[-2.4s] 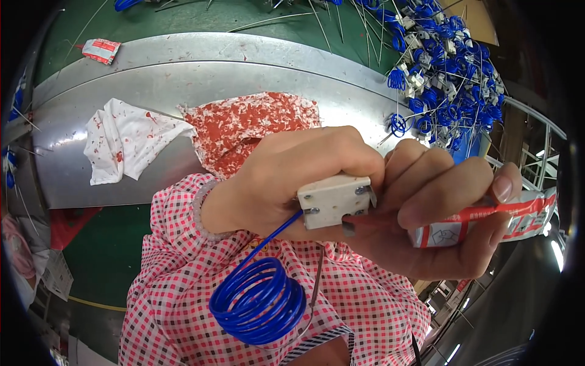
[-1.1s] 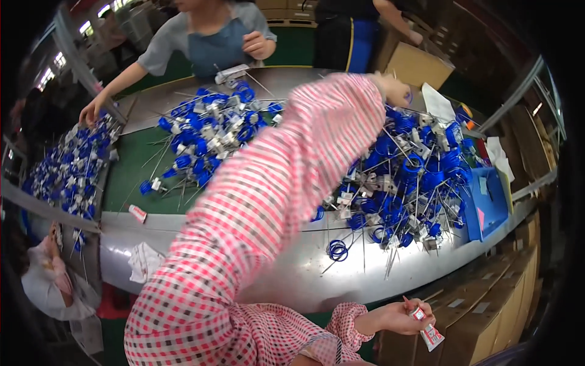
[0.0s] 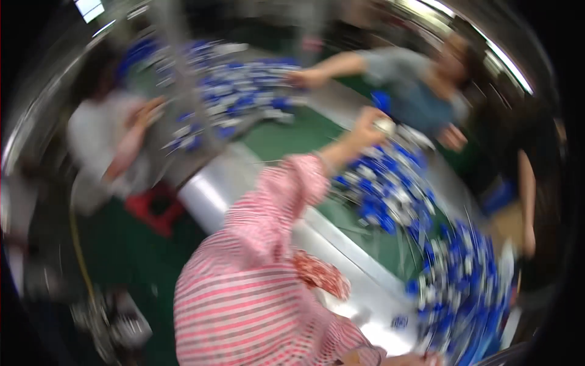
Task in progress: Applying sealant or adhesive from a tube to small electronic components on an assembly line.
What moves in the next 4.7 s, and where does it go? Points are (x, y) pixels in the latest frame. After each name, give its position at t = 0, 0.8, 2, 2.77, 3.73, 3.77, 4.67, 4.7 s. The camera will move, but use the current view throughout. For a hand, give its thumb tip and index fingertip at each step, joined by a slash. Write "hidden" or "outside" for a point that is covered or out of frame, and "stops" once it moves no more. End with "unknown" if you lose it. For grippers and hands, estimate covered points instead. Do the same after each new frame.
red and white sealant tube: hidden (460, 337) (435, 314) (427, 324) (419, 322) (419, 324) (427, 310) (427, 309)
white thermostat with blue coil: (383, 122) (239, 196) (378, 285) (378, 298) (374, 295) (374, 295) (377, 289) (377, 289)
left hand: (379, 137)/(380, 118) (249, 212)/(227, 171) (390, 306)/(401, 290) (392, 311)/(398, 304) (390, 314)/(397, 302) (388, 314)/(398, 301) stops
right hand: (439, 350)/(440, 350) (466, 318)/(460, 319) (457, 320)/(450, 300) (448, 332)/(449, 305) (431, 342)/(447, 305) (430, 343)/(447, 308) (441, 326)/(446, 297) (441, 324)/(446, 294)

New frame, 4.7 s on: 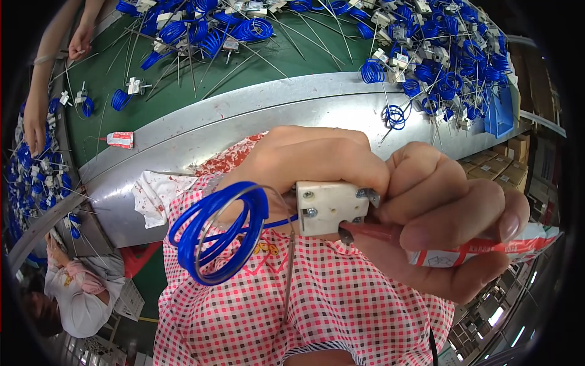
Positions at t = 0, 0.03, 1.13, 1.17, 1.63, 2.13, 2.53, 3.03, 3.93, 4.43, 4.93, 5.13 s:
red and white sealant tube: (457, 253) (457, 253) (475, 191) (475, 187) (500, 183) (480, 203) (488, 176) (485, 163) (480, 143) (484, 158) (491, 158) (495, 158)
white thermostat with blue coil: (311, 210) (310, 210) (342, 146) (339, 141) outside hidden hidden hidden hidden hidden hidden hidden
white thermostat with blue coil: (130, 90) (130, 90) (130, 90) (130, 90) (130, 90) (130, 90) (130, 90) (130, 90) (46, 149) (63, 156) (160, 69) (219, 124)
left hand: (363, 256)/(386, 194) (361, 256)/(386, 194) (385, 195)/(392, 143) (384, 189)/(385, 138) outside unknown
right hand: (491, 294)/(508, 235) (491, 292)/(508, 228) (511, 207)/(503, 146) (508, 197)/(497, 139) (511, 179)/(504, 172) (492, 190)/(487, 189) (486, 158)/(489, 159) (487, 142)/(472, 139) (482, 124)/(460, 119) (491, 141)/(472, 134) (507, 146)/(495, 129) (512, 150)/(501, 129)

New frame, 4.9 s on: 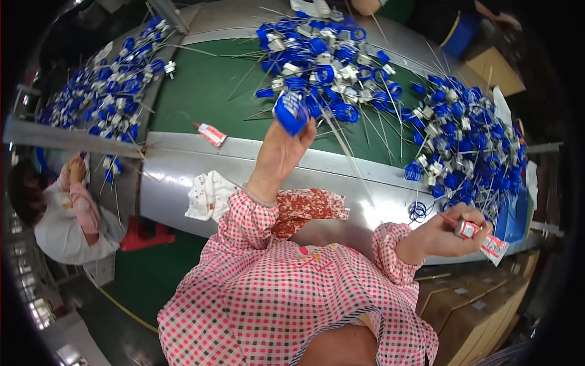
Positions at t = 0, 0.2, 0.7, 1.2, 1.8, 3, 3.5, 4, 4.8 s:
red and white sealant tube: (477, 236) (479, 234) (470, 230) (453, 243) (445, 252) (457, 279) (439, 281) (434, 264) (448, 272)
white thermostat with blue coil: (291, 110) (318, 165) (376, 243) (371, 216) (378, 226) (355, 248) (370, 256) (373, 256) (373, 250)
left hand: (279, 117)/(295, 108) (314, 170)/(341, 159) (366, 250)/(401, 211) (378, 238)/(399, 201) (380, 246)/(402, 227) (359, 251)/(376, 238) (370, 282)/(391, 245) (379, 267)/(390, 246) (376, 275)/(395, 241)
right hand: (490, 227)/(484, 216) (491, 227)/(486, 214) (489, 234)/(489, 212) (481, 259)/(480, 223) (469, 272)/(475, 227) (474, 303)/(489, 266) (463, 299)/(471, 261) (463, 279)/(445, 244) (472, 290)/(476, 248)

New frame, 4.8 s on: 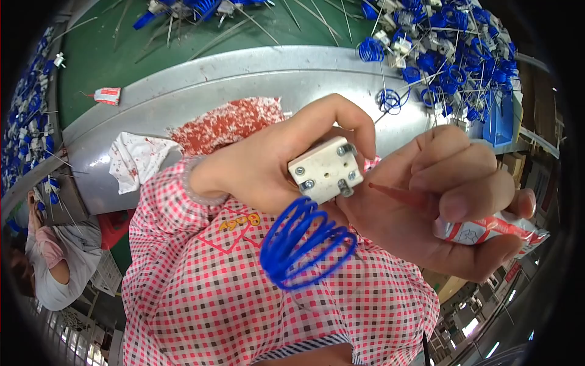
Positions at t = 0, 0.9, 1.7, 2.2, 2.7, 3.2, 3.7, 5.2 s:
red and white sealant tube: (471, 228) (450, 274) (439, 259) (420, 298) (438, 254) (458, 234) (438, 235) (476, 195)
white thermostat with blue coil: (322, 181) (320, 196) (316, 189) (320, 199) (309, 200) (305, 200) (293, 190) hidden
left hand: (338, 221)/(359, 157) (336, 230)/(364, 172) (346, 224)/(360, 159) (339, 233)/(359, 165) (330, 240)/(352, 168) (325, 239)/(353, 165) (313, 243)/(348, 164) outside
right hand: (508, 263)/(532, 196) (477, 306)/(510, 255) (465, 290)/(529, 231) (412, 327)/(481, 308) (463, 287)/(501, 234) (472, 273)/(513, 187) (473, 273)/(498, 189) (486, 184)/(478, 175)

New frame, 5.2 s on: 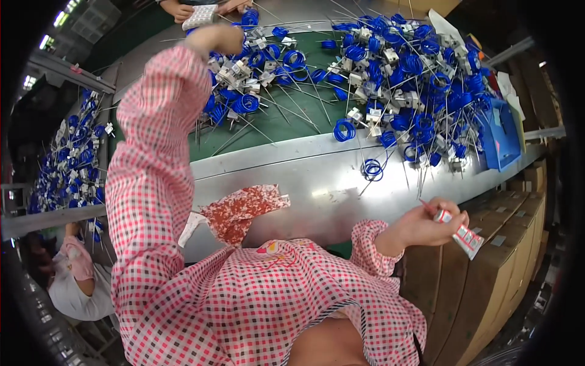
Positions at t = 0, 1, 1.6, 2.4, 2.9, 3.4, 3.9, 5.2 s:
red and white sealant tube: (457, 230) (447, 205) (439, 201) (297, 243) (276, 246) (264, 243) (267, 258) (264, 224)
white thermostat with blue coil: hidden (127, 134) (156, 176) (227, 216) (223, 217) (223, 214) (225, 211) (219, 215)
left hand: (238, 49)/(231, 48) (120, 140)/(124, 115) (132, 170)/(167, 146) (194, 182)/(266, 208) (195, 179)/(262, 207) (197, 176)/(262, 204) (193, 173)/(262, 202) (192, 182)/(260, 213)
right hand: (463, 216)/(456, 210) (449, 186)/(440, 186) (443, 183)/(441, 172) (327, 264)/(312, 205) (300, 259)/(287, 207) (287, 258)/(266, 207) (283, 288)/(280, 235) (288, 235)/(266, 191)

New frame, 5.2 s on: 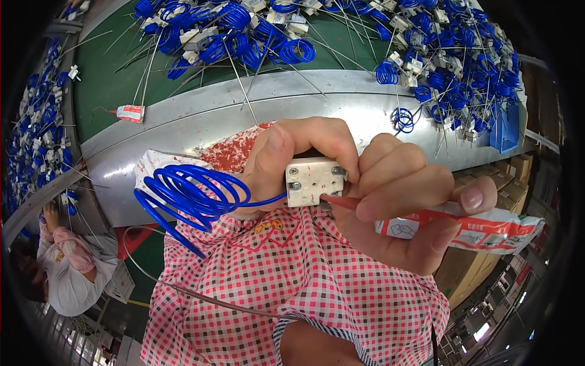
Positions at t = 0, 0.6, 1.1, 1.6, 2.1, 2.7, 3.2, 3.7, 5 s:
red and white sealant tube: (439, 225) (438, 218) (431, 215) (491, 200) (474, 228) (476, 216) (484, 195) (488, 193) (509, 191)
white thermostat with blue coil: (300, 185) (294, 181) (290, 178) (292, 128) hidden hidden hidden hidden hidden
right hand: (466, 241)/(490, 197) (465, 229)/(485, 178) (463, 225)/(486, 173) (510, 215)/(522, 169) (485, 221)/(483, 211) (486, 206)/(484, 196) (491, 182)/(490, 170) (496, 177)/(494, 164) (505, 160)/(515, 164)

